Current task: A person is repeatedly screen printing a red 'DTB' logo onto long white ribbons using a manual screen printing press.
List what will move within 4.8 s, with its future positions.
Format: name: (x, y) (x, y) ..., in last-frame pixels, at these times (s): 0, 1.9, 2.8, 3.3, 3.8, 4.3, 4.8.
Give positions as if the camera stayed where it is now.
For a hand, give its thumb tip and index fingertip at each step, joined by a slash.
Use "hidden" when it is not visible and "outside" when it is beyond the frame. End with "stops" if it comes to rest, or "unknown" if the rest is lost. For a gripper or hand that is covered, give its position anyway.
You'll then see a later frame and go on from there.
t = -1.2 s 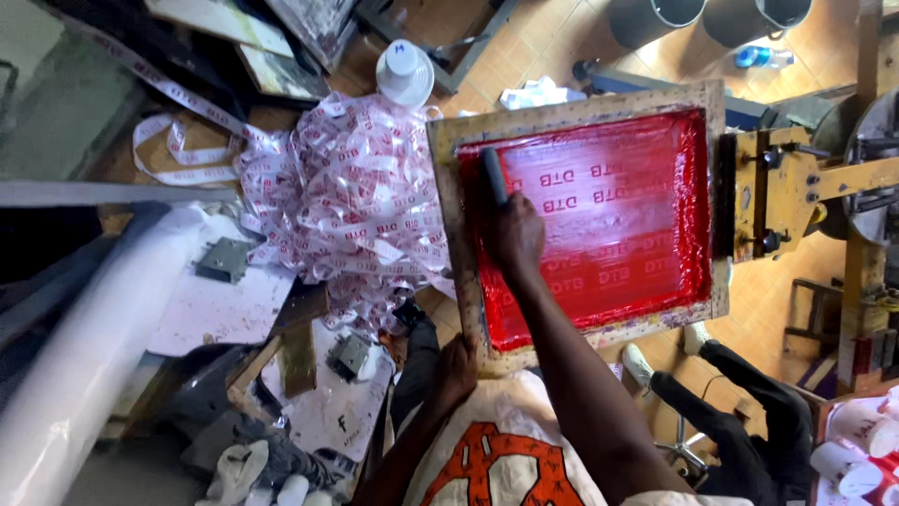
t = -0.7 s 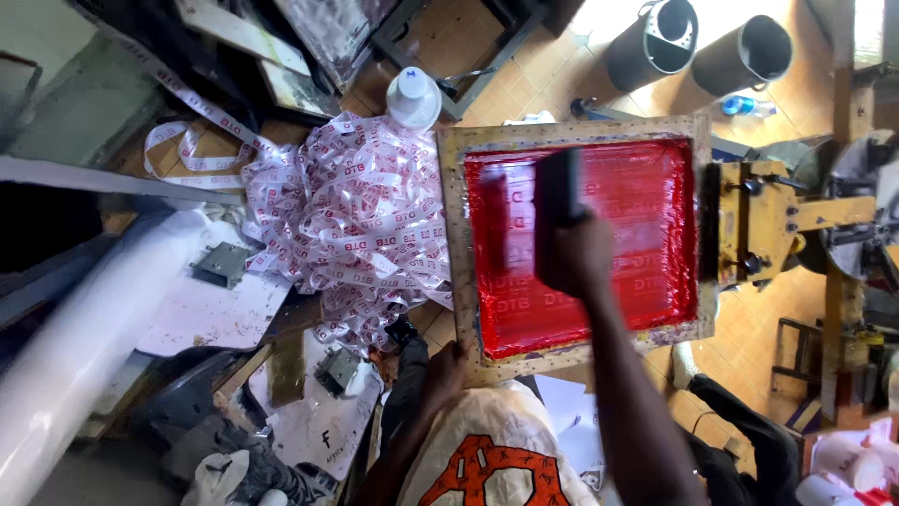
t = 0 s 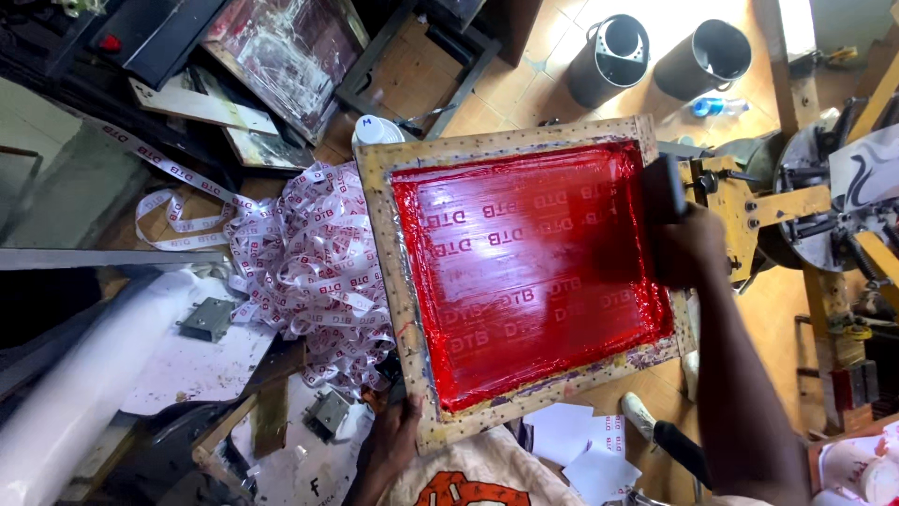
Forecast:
wooden printing screen with red ink: (527, 278) (692, 292) (783, 98) (783, 98) hidden hidden hidden
dark squeegee: (663, 211) (828, 209) (828, 209) hidden hidden hidden hidden
white ribbon with red DTB logos: hidden (508, 323) (535, 318) (536, 310) (569, 327) (460, 328) (444, 329)
left hand: (417, 394)/(424, 411) (457, 362)/(463, 373) (436, 357)/(431, 356) (433, 347)/(428, 348) (445, 349)/(435, 337) (254, 373)/(252, 376) (215, 376)/(221, 377)
right hand: (662, 236)/(666, 227) outside (644, 293)/(626, 304) (648, 291)/(646, 292) (695, 340)/(686, 316) (619, 310)/(621, 305) (619, 289)/(621, 293)

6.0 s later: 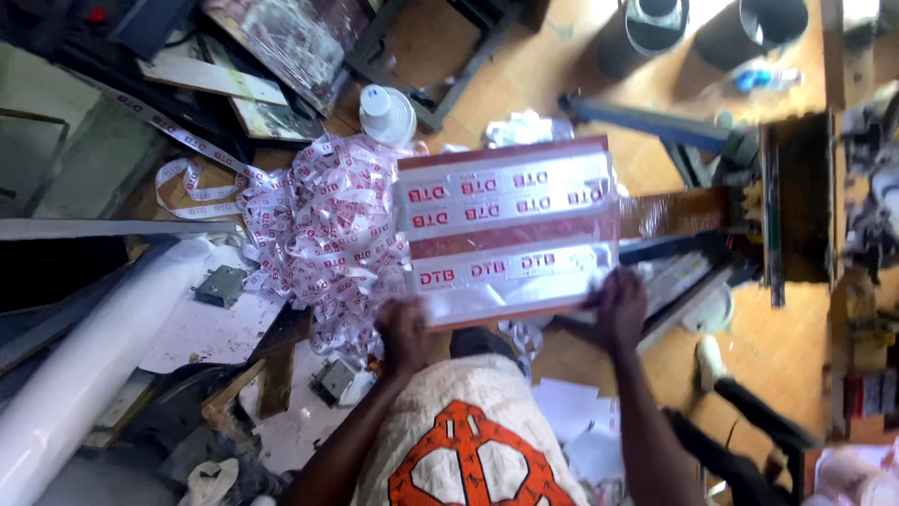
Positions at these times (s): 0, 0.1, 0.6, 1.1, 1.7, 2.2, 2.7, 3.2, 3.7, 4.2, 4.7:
white ribbon with red DTB logos: (508, 268) (508, 268) (508, 268) (528, 260) (464, 272) (447, 273) (478, 272) (514, 273) stops
white ribbon with red DTB logos: (506, 209) (506, 209) (506, 209) (506, 209) (506, 209) (506, 209) (506, 209) (506, 209) (507, 204) (515, 213) (471, 223)
left hand: (427, 313)/(426, 300) (401, 299)/(402, 297) (385, 277)/(409, 292) (413, 288)/(414, 294) (291, 306)/(286, 308) (262, 309)/(269, 307) (341, 272)/(350, 273) (397, 244)/(400, 250) (401, 233)/(402, 238) (410, 257)/(410, 251) (296, 279)/(300, 281)
right hand: (587, 289)/(605, 276) (625, 264)/(614, 274) (614, 243)/(591, 241) (658, 252)/(658, 243) (638, 254)/(636, 263) (616, 245)/(621, 255) (573, 244)/(586, 257) (619, 263)/(621, 255) (573, 254)/(566, 256) (612, 224)/(559, 221) (635, 189)/(623, 178)

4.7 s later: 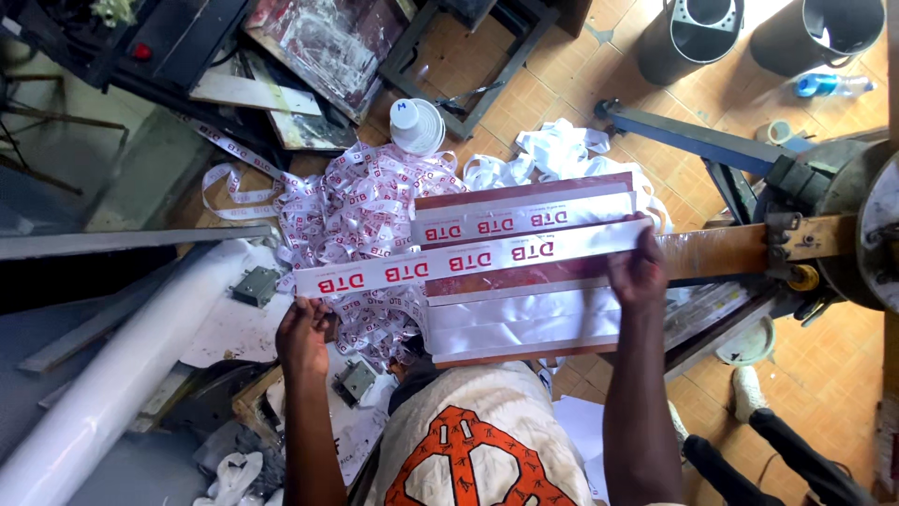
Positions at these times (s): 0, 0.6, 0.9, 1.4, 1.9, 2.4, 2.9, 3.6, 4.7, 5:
white ribbon with red DTB logos: (471, 260) (476, 259) (441, 266) (427, 271) (422, 272) (429, 269) (500, 261) (513, 264) stops
white ribbon with red DTB logos: (523, 222) (523, 222) (523, 222) (523, 222) (523, 222) (523, 222) (523, 222) (501, 236) (492, 245) (449, 250)
left hand: (305, 300)/(309, 302) (284, 293)/(285, 294) (237, 308)/(246, 311) (224, 306)/(232, 307) (231, 304)/(236, 306) (260, 292)/(265, 294) (435, 289)/(431, 266) (408, 258)/(414, 262) (324, 280)/(326, 283) (288, 286)/(296, 283)
right hand: (653, 228)/(641, 215) (677, 234)/(680, 231) (631, 239)/(650, 232) (627, 246)/(646, 241) (626, 244)/(644, 241) (629, 239)/(653, 250) (561, 273)/(562, 268) (538, 280)/(534, 286) (685, 218)/(687, 219) (618, 227)/(633, 224)

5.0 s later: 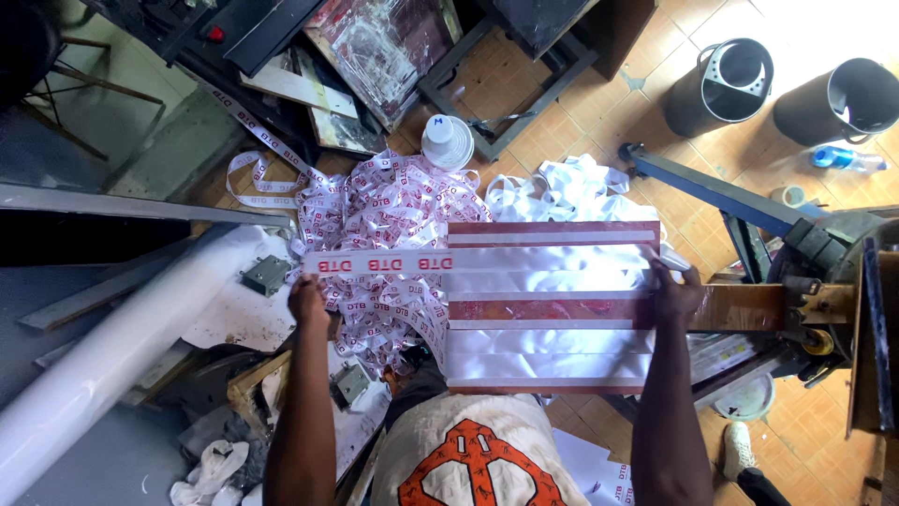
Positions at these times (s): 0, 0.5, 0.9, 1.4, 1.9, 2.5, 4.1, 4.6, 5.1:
wooden printing screen with red ink: hidden hidden hidden hidden outside outside (664, 445) (577, 351) (555, 308)
white ribbon with red DTB logos: (485, 260) (474, 261) (473, 263) (545, 254) (545, 254) (545, 254) hidden hidden hidden
left hand: (312, 275)/(320, 273) (290, 272)/(300, 270) (296, 274)/(304, 272) (479, 286)/(472, 265) (450, 299)/(438, 263) outside/(466, 495) outside (428, 496)/(446, 468) (413, 379)/(419, 380)
right hand: (652, 260)/(668, 260) (646, 262)/(663, 261) (648, 260)/(663, 262) (545, 293)/(552, 275) (580, 291)/(570, 293) outside outside outside (744, 320)/(763, 319)

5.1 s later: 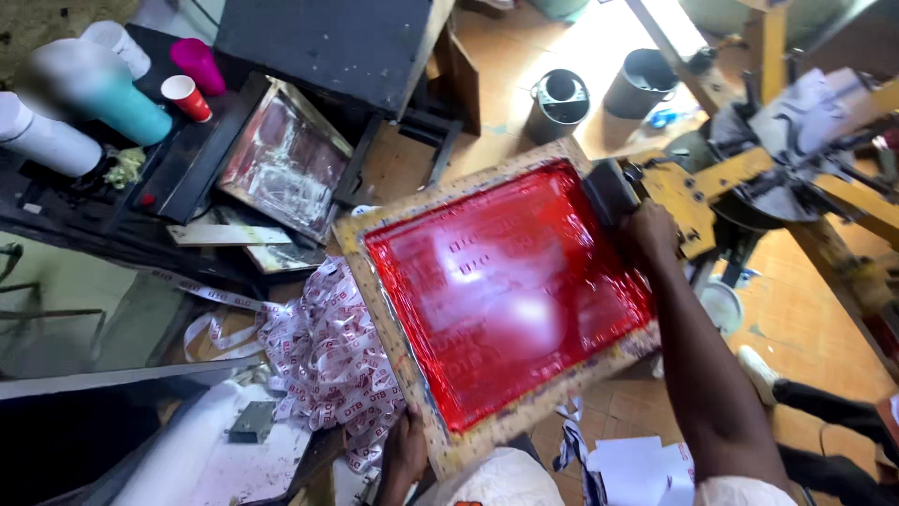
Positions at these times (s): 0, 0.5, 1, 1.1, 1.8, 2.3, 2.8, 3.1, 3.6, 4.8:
dark squeegee: (612, 201) (595, 212) (570, 270) (557, 269) (408, 334) (576, 264) (548, 278) (447, 322) (463, 260) (565, 213)
left hand: (412, 402)/(421, 409) (417, 403)/(423, 416) (427, 414)/(429, 413) (431, 421)/(429, 416) (432, 415)/(432, 419) (427, 406)/(433, 419) (438, 420)/(434, 409) (437, 416)/(432, 410) (437, 416)/(433, 409) (428, 419)/(435, 420)
right hand: (623, 219)/(636, 213) (610, 246)/(607, 235) (592, 292)/(602, 283) (580, 305)/(590, 297) (443, 362)/(459, 352) (590, 285)/(597, 279) (567, 310)/(576, 299) (483, 358)/(490, 346) (488, 298)/(493, 296) (589, 246)/(588, 237)

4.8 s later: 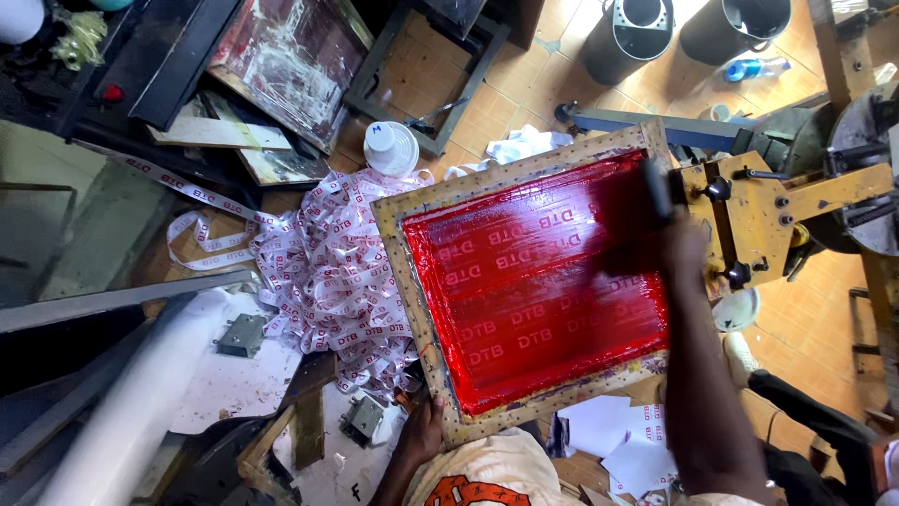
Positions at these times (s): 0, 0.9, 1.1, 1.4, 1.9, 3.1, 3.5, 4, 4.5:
dark squeegee: (649, 204) (600, 222) (619, 209) (697, 203) (616, 282) (604, 191) (447, 254) (588, 219) (641, 191)
left hand: (439, 395)/(443, 390) (435, 394)/(438, 387) (433, 396)/(436, 390) (431, 391)/(435, 391) (429, 391)/(427, 391) (457, 416)/(454, 394) (452, 391)/(454, 399) (450, 392)/(453, 395) (445, 396)/(452, 402)
right hand: (660, 243)/(659, 231) (613, 250)/(624, 238) (634, 242)/(644, 234) (698, 238)/(697, 230) (632, 317)/(644, 288) (602, 224)/(610, 222) (463, 275)/(470, 269) (577, 237)/(585, 242) (638, 216)/(648, 211)

